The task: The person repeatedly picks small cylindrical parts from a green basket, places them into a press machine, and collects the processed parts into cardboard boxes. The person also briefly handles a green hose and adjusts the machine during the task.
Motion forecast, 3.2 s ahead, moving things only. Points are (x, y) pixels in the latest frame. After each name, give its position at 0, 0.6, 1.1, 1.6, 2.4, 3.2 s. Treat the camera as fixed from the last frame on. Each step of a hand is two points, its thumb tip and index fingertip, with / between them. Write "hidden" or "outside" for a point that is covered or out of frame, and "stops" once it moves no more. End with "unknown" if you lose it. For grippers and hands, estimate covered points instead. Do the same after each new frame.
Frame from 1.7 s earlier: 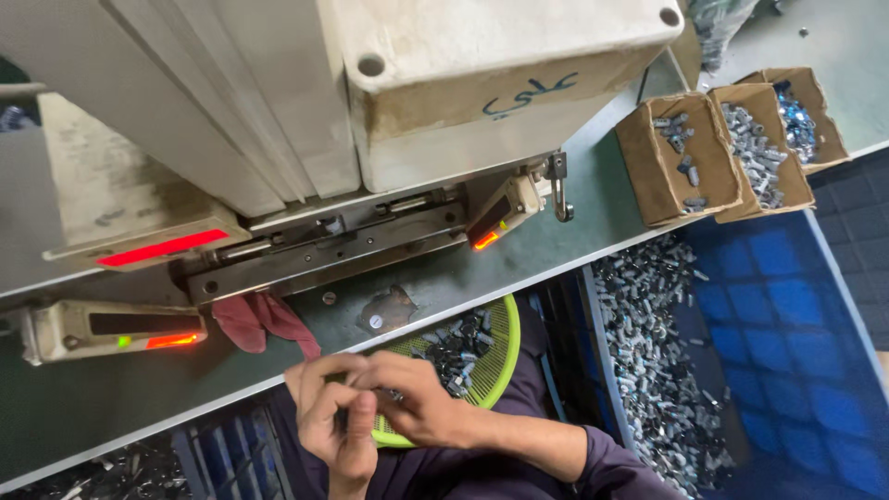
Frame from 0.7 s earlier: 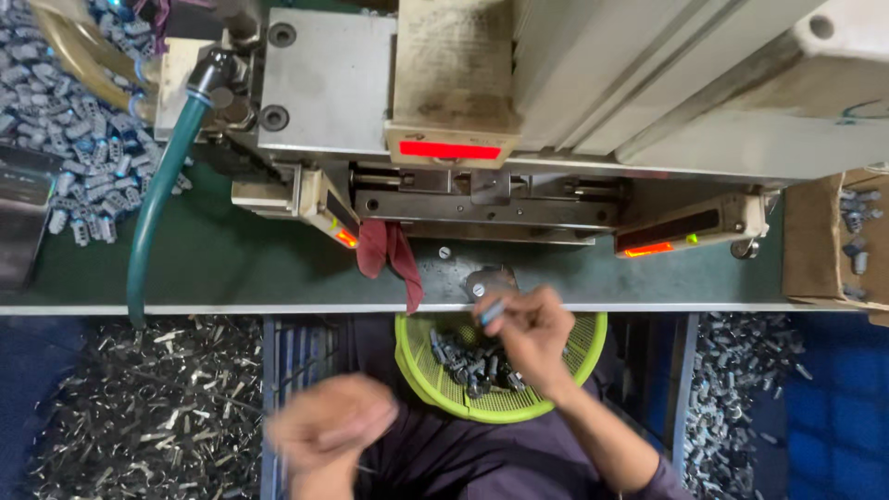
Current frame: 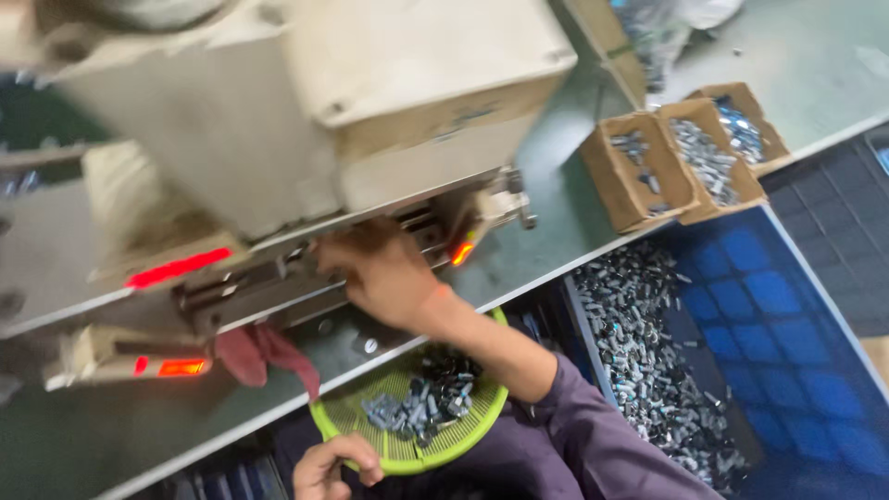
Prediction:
green hose: hidden (641, 36) (623, 48) (616, 50) stops
left hand: (338, 493)/(366, 462) (419, 402)/(409, 406) (465, 333)/(453, 343) (445, 359)/(440, 360) (438, 360)/(432, 369) (441, 364)/(433, 373)
right hand: (353, 277)/(326, 267) (535, 266)/(544, 265) (631, 65)/(640, 40) (611, 56)/(639, 35) (636, 48)/(681, 56) (624, 49)/(668, 51)

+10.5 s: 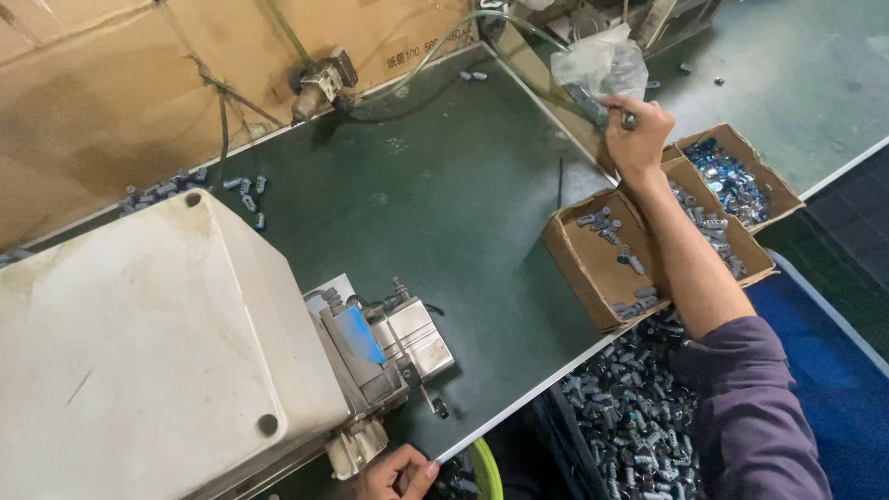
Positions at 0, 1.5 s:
green hose: (539, 36) (559, 142)
right hand: (615, 99)/(605, 90) (627, 111)/(634, 93)

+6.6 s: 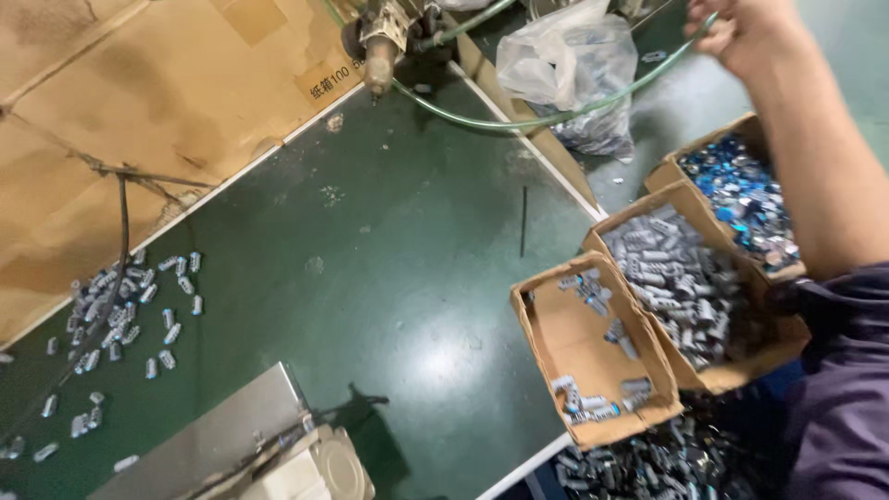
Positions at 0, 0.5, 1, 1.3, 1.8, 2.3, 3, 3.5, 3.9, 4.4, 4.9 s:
green hose: (556, 119) (566, 105) (572, 131) hidden hidden hidden hidden hidden hidden hidden hidden
right hand: outside (642, 53)/(711, 18) (636, 266)/(657, 236) outside/(541, 498) outside outside outside outside outside outside outside

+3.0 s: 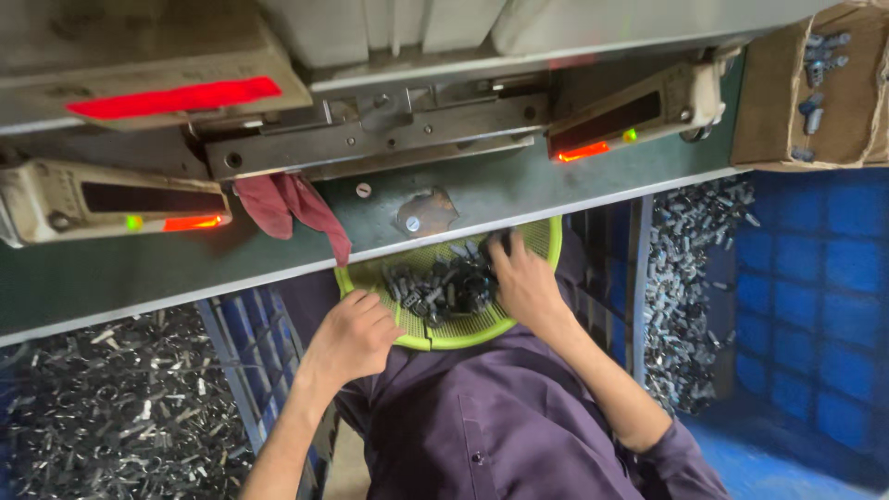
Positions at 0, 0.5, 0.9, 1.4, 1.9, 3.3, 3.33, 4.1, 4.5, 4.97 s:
small grey-blue cylindrical part: hidden (487, 285) (436, 293) (490, 246) (406, 90) hidden hidden hidden hidden hidden
small grey-blue cylindrical part: hidden hidden hidden hidden hidden (427, 282) (428, 284) (447, 76) (402, 93) hidden
left hand: (399, 334)/(386, 334) (440, 327)/(434, 311) (432, 302)/(424, 302) (415, 301)/(411, 294) (348, 206)/(323, 238) (401, 298)/(409, 295) (401, 300)/(411, 296) (453, 339)/(445, 323) (439, 307)/(431, 299) (456, 315)/(445, 296)
right hand: (508, 279)/(498, 237) (496, 294)/(480, 263) (451, 295)/(448, 285) (482, 244)/(496, 233) (426, 79)/(423, 76) (433, 298)/(442, 266) (433, 298)/(442, 268) (475, 91)/(457, 67) (444, 98)/(425, 102) (466, 275)/(456, 266)

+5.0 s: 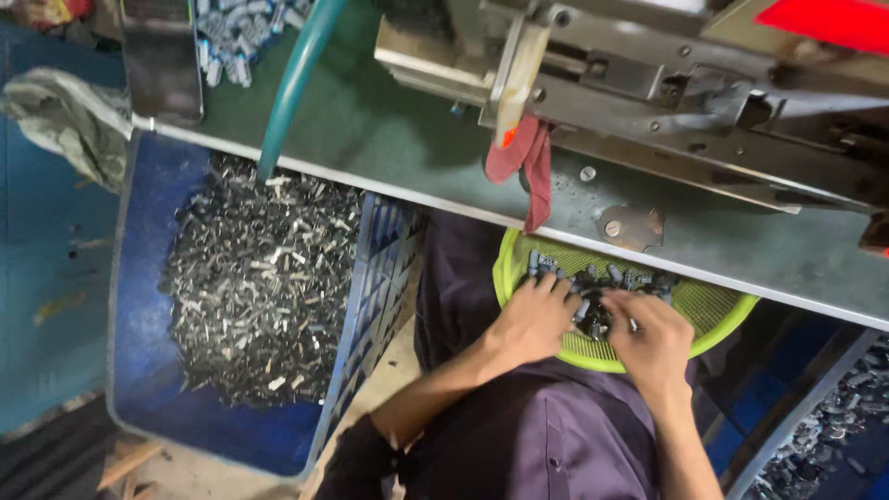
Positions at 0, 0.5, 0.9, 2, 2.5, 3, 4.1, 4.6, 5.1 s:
black smartphone: (161, 58) (161, 58) (161, 58) (302, 273) (437, 196) hidden hidden hidden hidden
left hand: (566, 329)/(566, 305) (557, 311)/(557, 301) (242, 175)/(207, 166) (356, 304)/(271, 288) (468, 208)/(390, 187) (471, 173)/(427, 155) (458, 172)/(419, 145) (444, 223)/(434, 212) (438, 184)/(425, 189)
right hand: (610, 300)/(606, 286) (576, 311)/(582, 294) (571, 310)/(576, 297) (554, 315)/(556, 304) (560, 318)/(562, 307) (558, 313)/(560, 303) (552, 310)/(551, 301) stops

